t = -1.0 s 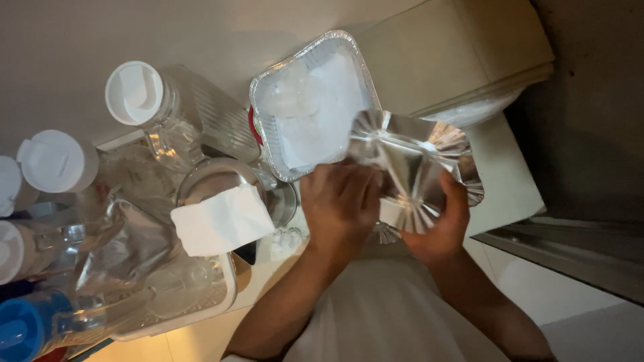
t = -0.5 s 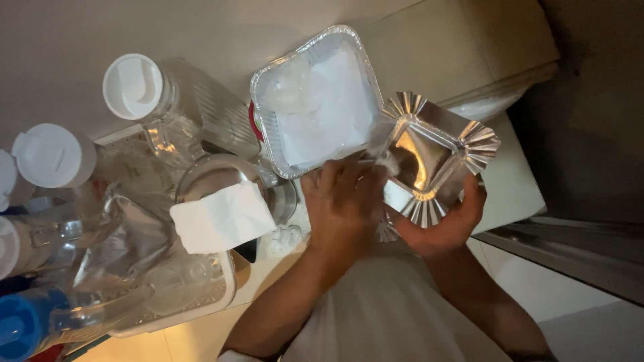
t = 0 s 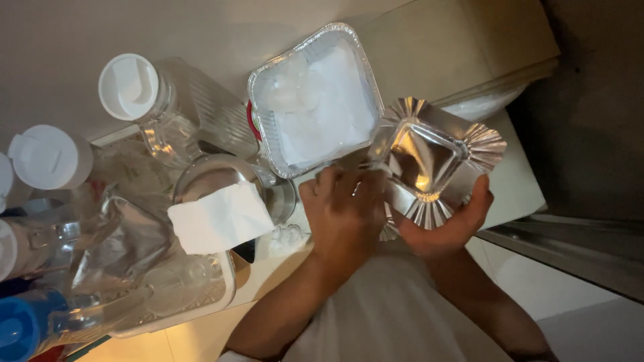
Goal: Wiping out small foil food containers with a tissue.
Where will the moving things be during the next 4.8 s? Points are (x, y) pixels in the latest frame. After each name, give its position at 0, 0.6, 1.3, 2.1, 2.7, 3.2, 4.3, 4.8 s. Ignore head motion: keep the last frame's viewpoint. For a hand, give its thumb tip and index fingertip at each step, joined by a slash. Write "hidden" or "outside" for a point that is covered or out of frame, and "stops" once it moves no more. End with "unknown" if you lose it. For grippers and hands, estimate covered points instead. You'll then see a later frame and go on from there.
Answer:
small square foil container: (431, 161) (424, 168) (403, 157) (409, 169) (410, 169) (423, 159) (477, 170) (438, 164)
small white tissue wad: (381, 169) (366, 162) (362, 158) (357, 153) (358, 149) (367, 163) (365, 210) (356, 216)
left hand: (383, 201)/(386, 184) (367, 184)/(369, 168) (376, 198)/(377, 180) (357, 168)/(354, 158) (353, 164)/(352, 155) (364, 175)/(361, 165) (365, 216)/(361, 207) (356, 225)/(350, 217)
right hand: (389, 205)/(477, 176) (386, 214)/(473, 181) (435, 185)/(418, 153) (387, 216)/(441, 184) (403, 203)/(412, 183) (399, 184)/(411, 162) (472, 188)/(486, 174) (448, 177)/(477, 134)

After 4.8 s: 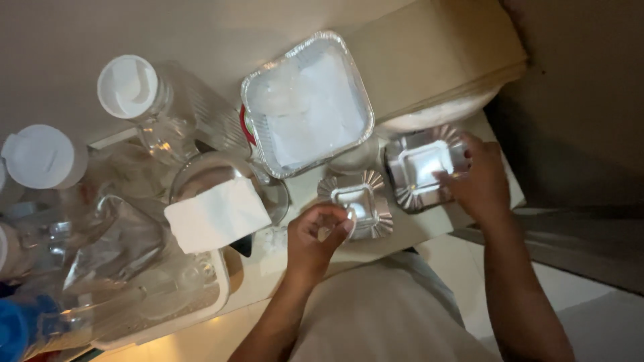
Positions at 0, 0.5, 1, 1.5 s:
small white tissue wad: (351, 216) (340, 220) (334, 226) (333, 225)
left hand: (351, 225)/(345, 217) (339, 228)/(333, 222) (332, 231)/(327, 225) (333, 231)/(327, 224)
right hand: (436, 178)/(461, 137) (407, 190)/(418, 188) (388, 217)/(395, 216) (402, 223)/(400, 212)

